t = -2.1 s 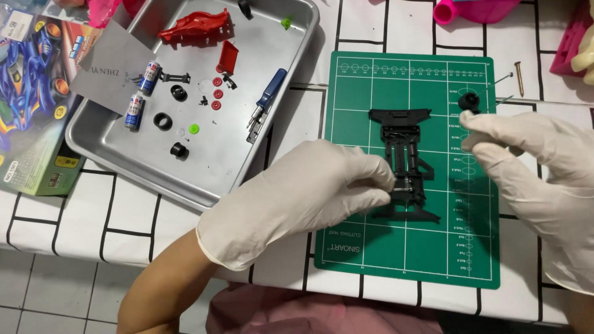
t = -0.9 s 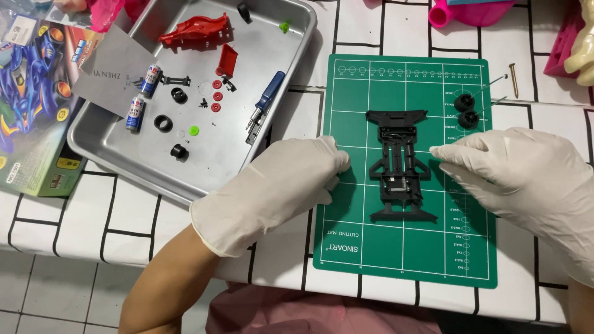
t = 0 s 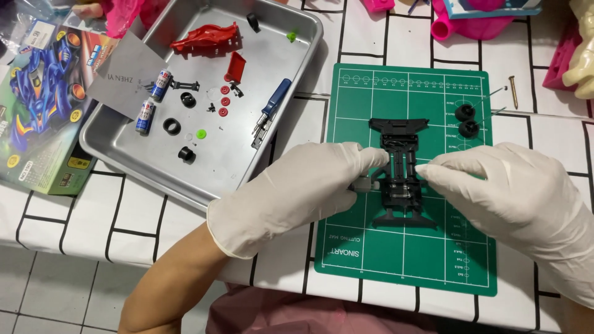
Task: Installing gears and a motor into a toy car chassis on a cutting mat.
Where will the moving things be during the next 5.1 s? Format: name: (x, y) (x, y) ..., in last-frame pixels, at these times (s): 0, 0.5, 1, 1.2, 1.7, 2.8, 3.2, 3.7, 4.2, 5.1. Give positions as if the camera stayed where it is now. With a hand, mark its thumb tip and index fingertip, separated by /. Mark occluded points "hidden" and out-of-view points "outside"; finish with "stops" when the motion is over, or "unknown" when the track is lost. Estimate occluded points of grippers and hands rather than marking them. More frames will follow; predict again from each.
small silver and blue motor: (364, 185) (402, 192) (418, 196) (424, 209) (439, 244) (418, 198) (412, 186) (410, 190) (408, 191) hidden
small white pinion gear: hidden hidden (433, 203) (436, 214) (453, 252) hidden hidden hidden hidden hidden
left hand: (336, 191)/(360, 183) (390, 206)/(422, 185) (421, 196)/(426, 184) (428, 189)/(434, 188) (438, 241)/(454, 225) (419, 194)/(419, 152) (398, 172)/(409, 159) (404, 187)/(394, 183) (404, 191)/(393, 185) (402, 188)/(384, 188)
right hand: (445, 169)/(422, 164) (422, 191)/(425, 177) (431, 211)/(439, 203) (431, 221)/(413, 164) (446, 259)/(411, 200) (409, 186)/(412, 170) (412, 190)/(410, 180) (408, 195)/(407, 182) (409, 198)/(405, 184) (407, 198)/(406, 193)

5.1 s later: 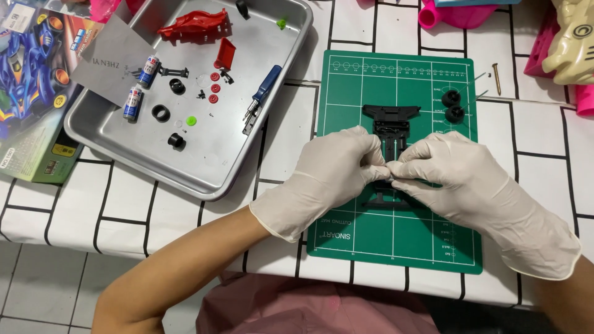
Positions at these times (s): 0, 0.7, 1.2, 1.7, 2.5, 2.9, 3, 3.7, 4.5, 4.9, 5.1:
black toy car chassis: (393, 156) (394, 156) (395, 158) (395, 158) (400, 148) (397, 141) (391, 143) (388, 150) stops
small silver and blue motor: hidden hidden hidden (394, 179) (391, 172) (388, 167) (382, 169) (379, 174) (380, 171) stops
small white pinion gear: hidden hidden hidden hidden (407, 174) (402, 169) (399, 172) (394, 179) (395, 178) (396, 174) (396, 172)
left hand: (389, 173)/(371, 172) (395, 173)/(379, 168) (394, 173)/(378, 166) (396, 174)/(374, 167) (374, 164)/(368, 157) (403, 171)/(391, 146) (399, 182)/(395, 153) (397, 181)/(382, 155) (395, 184)/(387, 155) (397, 173)/(373, 142) (396, 173)/(368, 138)
right hand: (394, 182)/(393, 177) (398, 180)/(399, 173) (394, 178)/(398, 180) (398, 176)/(399, 175) (419, 173)/(419, 168) (412, 167)/(418, 173) (409, 170)/(416, 177) (402, 178)/(412, 184) stops

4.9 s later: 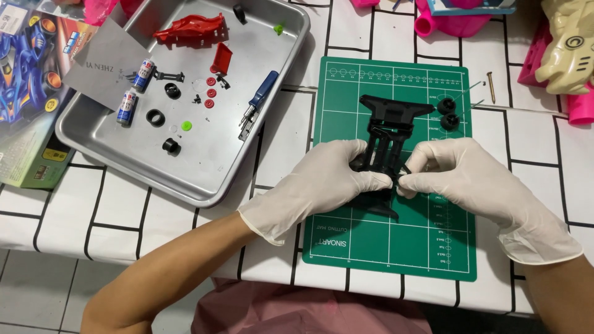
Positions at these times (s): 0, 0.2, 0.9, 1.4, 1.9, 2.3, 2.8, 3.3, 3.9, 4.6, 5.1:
left hand: (392, 181)/(369, 148) (391, 181)/(363, 145) (352, 157)/(356, 152) (350, 160)/(357, 135) (347, 150)/(364, 122) (345, 147)/(363, 117) (344, 144)/(361, 119) (353, 125)/(349, 109) (172, 92)/(201, 89) (219, 70)/(241, 65) (371, 175)/(401, 123)
right hand: (399, 184)/(410, 189) (397, 185)/(408, 190) (403, 167)/(404, 156) (379, 135)/(378, 121) (381, 127)/(381, 124) (383, 125)/(381, 120) (382, 127)/(380, 122) (396, 119)/(395, 107) (423, 122)/(423, 108) (421, 130)/(419, 121) (384, 176)/(389, 157)

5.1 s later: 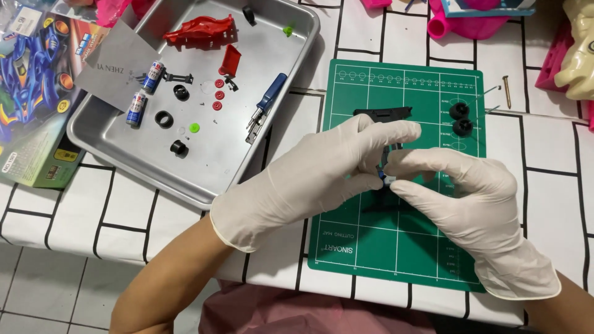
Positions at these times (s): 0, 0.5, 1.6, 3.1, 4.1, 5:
left hand: (379, 182)/(411, 131) (368, 154)/(374, 120) (373, 164)/(374, 127) (367, 148)/(377, 131) (376, 130)/(362, 87) (377, 126)/(371, 102)
right hand: (393, 185)/(398, 165) (418, 131)/(429, 116) (397, 118)/(392, 116) (397, 125)/(387, 107) (402, 125)/(391, 105) (402, 116)/(395, 107)

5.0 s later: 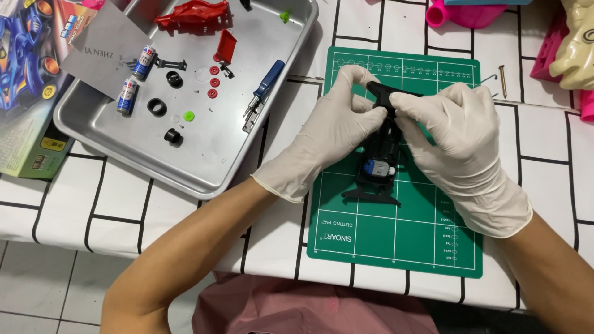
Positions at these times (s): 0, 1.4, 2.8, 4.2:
left hand: (377, 113)/(371, 89) (368, 117)/(348, 92) (373, 113)/(352, 74) (177, 36)/(176, 36)
right hand: (401, 104)/(396, 94) (402, 109)/(399, 101) (411, 112)/(407, 104) (505, 115)/(503, 111)

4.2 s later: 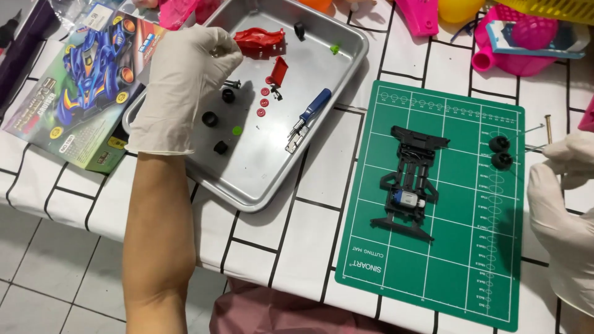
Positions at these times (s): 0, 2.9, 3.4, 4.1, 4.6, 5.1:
flat green gear: (237, 131) (237, 131) (237, 131) (237, 131) (237, 131) (292, 137)
black wheel with tire: (228, 96) (285, 105) (291, 106) (272, 93) (275, 100) (275, 100)
flat black cover plate: (295, 141) (308, 108) (311, 108) (298, 107) stops
left hand: (235, 56)/(234, 55) (293, 122)/(290, 113) (293, 120)/(296, 109) (280, 100)/(278, 99) (258, 113)/(249, 107) (231, 133)/(238, 134)

